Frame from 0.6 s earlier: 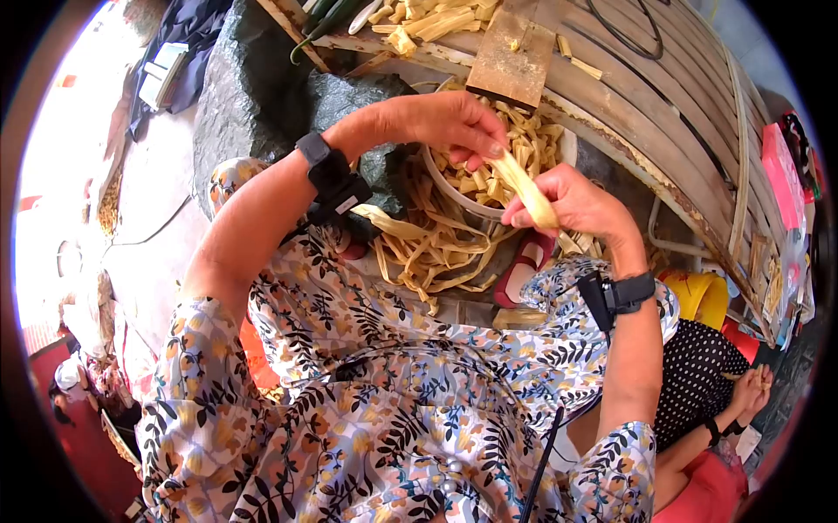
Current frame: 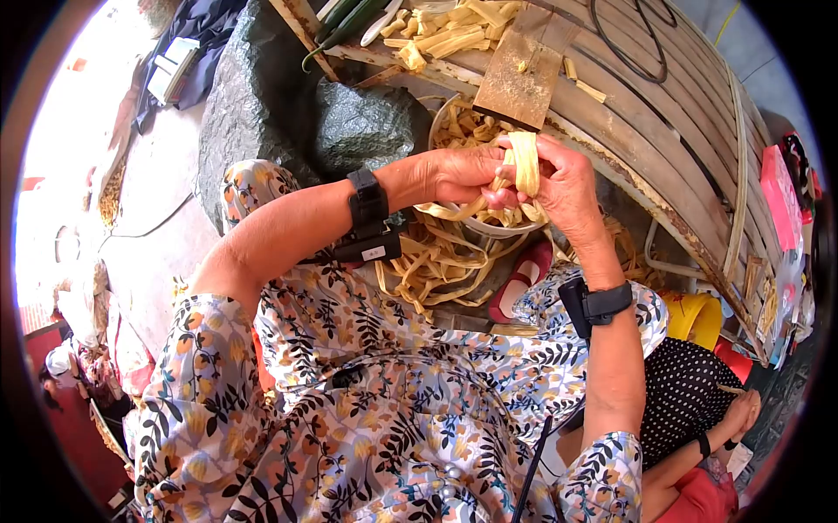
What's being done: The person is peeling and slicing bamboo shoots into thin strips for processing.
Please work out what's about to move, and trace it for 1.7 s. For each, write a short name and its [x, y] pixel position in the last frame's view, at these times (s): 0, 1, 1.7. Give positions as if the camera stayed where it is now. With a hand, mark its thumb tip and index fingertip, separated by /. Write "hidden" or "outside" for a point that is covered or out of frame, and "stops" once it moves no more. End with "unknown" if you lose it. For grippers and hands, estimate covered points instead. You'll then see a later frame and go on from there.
pale yellow bamboo shoot strip: [525, 163] [545, 130] [557, 128]
left hand: [520, 164]/[534, 181] [528, 124]/[531, 140] [510, 129]/[509, 150]
right hand: [503, 174]/[505, 147] [575, 124]/[575, 115] [546, 134]/[543, 130]

